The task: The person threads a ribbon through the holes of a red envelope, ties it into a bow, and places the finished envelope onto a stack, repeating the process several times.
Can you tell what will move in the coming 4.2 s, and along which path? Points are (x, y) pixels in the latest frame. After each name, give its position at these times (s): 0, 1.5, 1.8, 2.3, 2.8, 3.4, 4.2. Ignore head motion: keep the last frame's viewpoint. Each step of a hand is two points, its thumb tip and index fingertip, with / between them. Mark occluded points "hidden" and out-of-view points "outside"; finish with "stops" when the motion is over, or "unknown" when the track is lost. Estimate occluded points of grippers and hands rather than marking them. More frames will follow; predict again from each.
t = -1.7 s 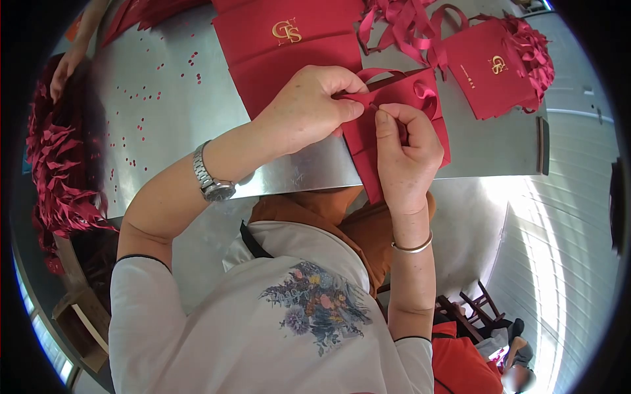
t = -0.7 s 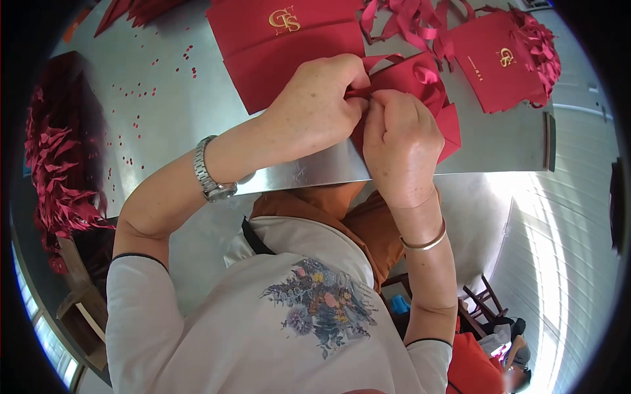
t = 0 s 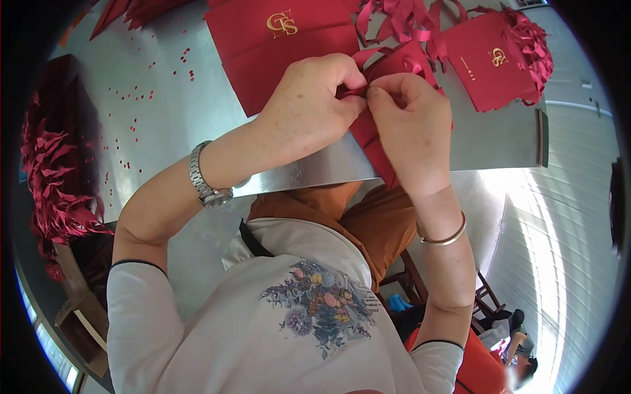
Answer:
red paper gift bag with gold logo: (396, 113) (386, 139) (385, 138) (383, 136) (384, 127) (405, 132) (394, 112)
crimson satin ribbon: (412, 67) (413, 118) (411, 116) (406, 115) (424, 84) (454, 106) (377, 84)
left hand: (356, 101)/(356, 90) (366, 94)/(369, 87) (364, 97)/(364, 93) (361, 95)/(359, 92) (353, 89)/(358, 78) (369, 90)/(373, 85) (332, 19)/(334, 18)
right hand: (377, 91)/(374, 91) (386, 107)/(389, 101) (383, 104)/(386, 98) (380, 106)/(384, 100) (374, 90)/(377, 81) (376, 112)/(395, 100) (367, 157)/(446, 119)

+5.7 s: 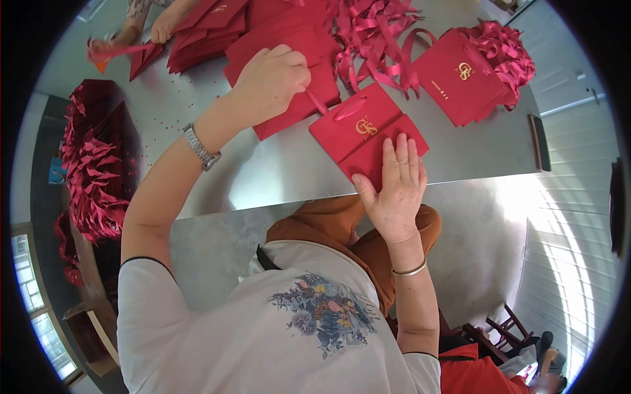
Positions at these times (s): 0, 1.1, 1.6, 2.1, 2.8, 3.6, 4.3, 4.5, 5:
red paper gift bag with gold logo: hidden (372, 138) (366, 92) (316, 51) (313, 49) (321, 109) (354, 149) (355, 154) (353, 165)
crimson satin ribbon: (340, 110) (352, 107) (337, 49) hidden hidden hidden hidden hidden hidden
crimson satin ribbon: hidden hidden hidden hidden (416, 100) (408, 86) (423, 111) (415, 158) (384, 137)
left hand: (299, 89)/(301, 85) (337, 98)/(338, 91) (336, 64)/(335, 26) (291, 25)/(287, 4) (297, 32)/(298, 16) (300, 30)/(328, 17) (363, 117)/(366, 102) (363, 122)/(365, 112) (362, 130)/(366, 124)

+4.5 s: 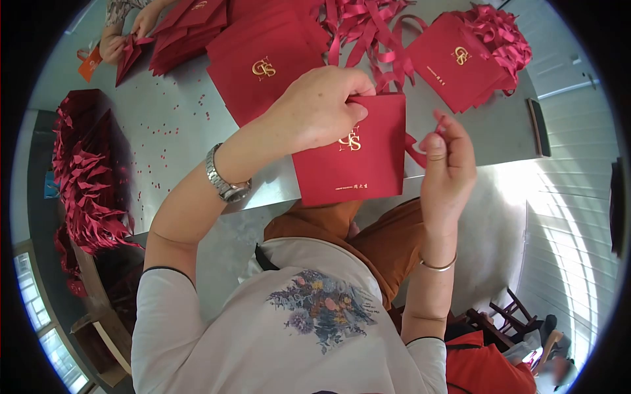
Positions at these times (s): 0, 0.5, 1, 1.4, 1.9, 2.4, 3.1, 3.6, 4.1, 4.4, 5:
red paper gift bag with gold logo: (350, 148) (349, 160) (340, 163) (332, 173) (340, 174) (342, 177) (352, 186) (349, 156) (356, 142) (358, 143) (357, 151)
crimson satin ribbon: hidden hidden hidden hidden hidden hidden (334, 118) (335, 96) (345, 81) (343, 83) (339, 91)
crimson satin ribbon: (414, 150) (380, 128) (381, 114) (377, 111) (378, 127) (385, 138) (383, 142) (412, 134) (425, 152) (433, 148) (440, 126)
left hand: (357, 113)/(358, 102) (356, 121)/(361, 115) (347, 132)/(363, 122) (338, 136)/(355, 127) (351, 123)/(360, 120) (355, 126)/(364, 123) (317, 154)/(315, 135) (317, 121)/(313, 116) (323, 102)/(320, 96) (320, 104)/(318, 98) (324, 112)/(320, 106)
right hand: (429, 131)/(427, 123) (375, 133)/(380, 135) (372, 133)/(374, 138) (366, 132)/(370, 139) (356, 138)/(371, 116) (358, 142)/(382, 129) (366, 145)/(381, 138) (419, 164)/(432, 136) (471, 217)/(472, 191) (490, 231)/(486, 197) (518, 169)/(535, 157)

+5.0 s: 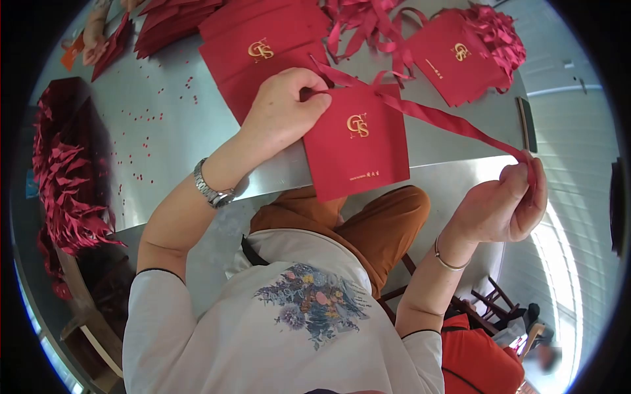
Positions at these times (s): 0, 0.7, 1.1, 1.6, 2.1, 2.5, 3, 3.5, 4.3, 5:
red paper gift bag with gold logo: (357, 140) (356, 150) (355, 152) (356, 155) (356, 157) (356, 160) (356, 161) (352, 160) (355, 152) (367, 124)
crimson satin ribbon: (341, 78) (336, 85) (337, 89) (339, 92) (344, 94) (345, 97) (343, 99) (336, 100) (337, 92) (338, 81)
crimson satin ribbon: (446, 120) (393, 111) (378, 100) (398, 118) (396, 121) (394, 126) (389, 134) (386, 134) (387, 130) (398, 107)
left hand: (325, 98)/(320, 92) (329, 106)/(327, 100) (326, 112)/(323, 105) (328, 121)/(325, 110) (328, 122)/(323, 111) (324, 128)/(322, 114) (315, 139)/(316, 122) (312, 135)/(318, 122) (309, 128)/(319, 120) (313, 119)/(332, 113)
right hand: (518, 167)/(535, 157) (352, 115)/(353, 93) (350, 117)/(354, 103) (350, 122)/(356, 125) (348, 125)/(353, 128) (345, 137)/(351, 142) (345, 146)/(349, 141) (338, 143)/(341, 142) (330, 136)/(334, 141) (342, 130)/(342, 128)

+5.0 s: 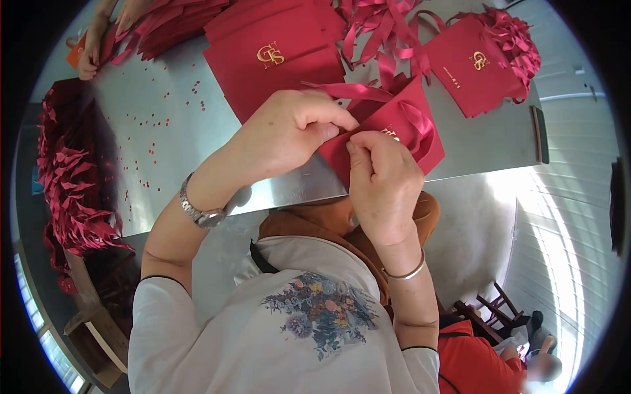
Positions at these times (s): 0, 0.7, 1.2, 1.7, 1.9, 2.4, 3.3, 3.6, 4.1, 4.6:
red paper gift bag with gold logo: (385, 140) (376, 147) (377, 146) (374, 146) (374, 146) (371, 145) (374, 143) (381, 143) (511, 100) (461, 73)
crimson satin ribbon: (355, 92) (351, 98) (347, 98) (342, 101) (333, 102) (332, 100) (365, 79) (375, 74) hidden hidden
crimson satin ribbon: (418, 123) (396, 150) (397, 162) (398, 161) (362, 121) (353, 118) (364, 119) (382, 120) (547, 95) (489, 53)
left hand: (328, 132)/(348, 126) (321, 126)/(330, 125) (314, 122)/(327, 120) (307, 127)/(318, 127) (264, 93)/(273, 92) (260, 77)/(277, 54) (310, 75)/(304, 64) (361, 174)/(349, 166) (395, 119)/(400, 89) (267, 70)/(264, 37)
right hand: (358, 145)/(359, 144) (396, 183)/(407, 180) (407, 191)/(408, 182) (395, 158)/(424, 127) (390, 159)/(417, 128) (393, 158)/(409, 134) (395, 162)/(409, 144) (403, 165)/(424, 147) (529, 142)/(528, 140) (490, 99)/(516, 104)

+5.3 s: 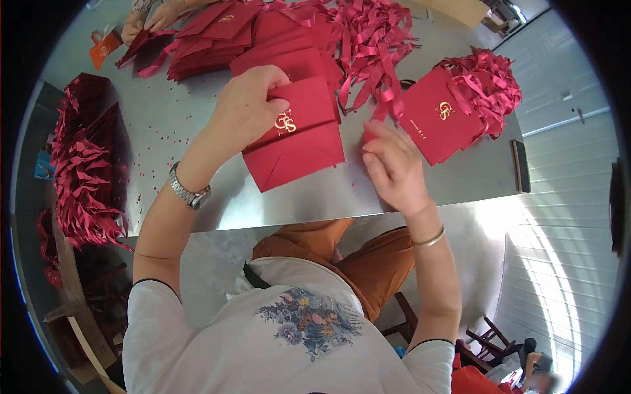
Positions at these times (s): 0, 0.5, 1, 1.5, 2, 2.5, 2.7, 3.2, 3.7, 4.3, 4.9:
red paper gift bag with gold logo: (291, 133) (323, 163) (316, 172) (317, 177) (317, 184) (321, 185) (320, 187) (313, 188) (325, 187) (331, 184) (346, 184)
crimson satin ribbon: (376, 120) (366, 143) (356, 140) (346, 143) (351, 143) (349, 144) (350, 146) (344, 144) (336, 135) (388, 164) (323, 183)
left hand: (280, 99)/(279, 79) (331, 131)/(335, 112) (329, 138)/(332, 123) (324, 141)/(330, 125) (327, 151)/(339, 141) (335, 135)/(347, 133) (340, 145)/(355, 139) (309, 139)/(315, 136) (291, 153)/(294, 138) (305, 143)/(301, 142) (317, 146)/(313, 142)
right hand: (369, 154)/(370, 148) (358, 146)/(361, 144) (349, 139)/(353, 136) (344, 142)/(346, 144) (346, 145)/(349, 131) (348, 153)/(359, 143) (348, 156)/(360, 146) (339, 162)/(350, 148) (351, 164)/(362, 149) (421, 183)/(420, 176) (313, 258)/(308, 250)

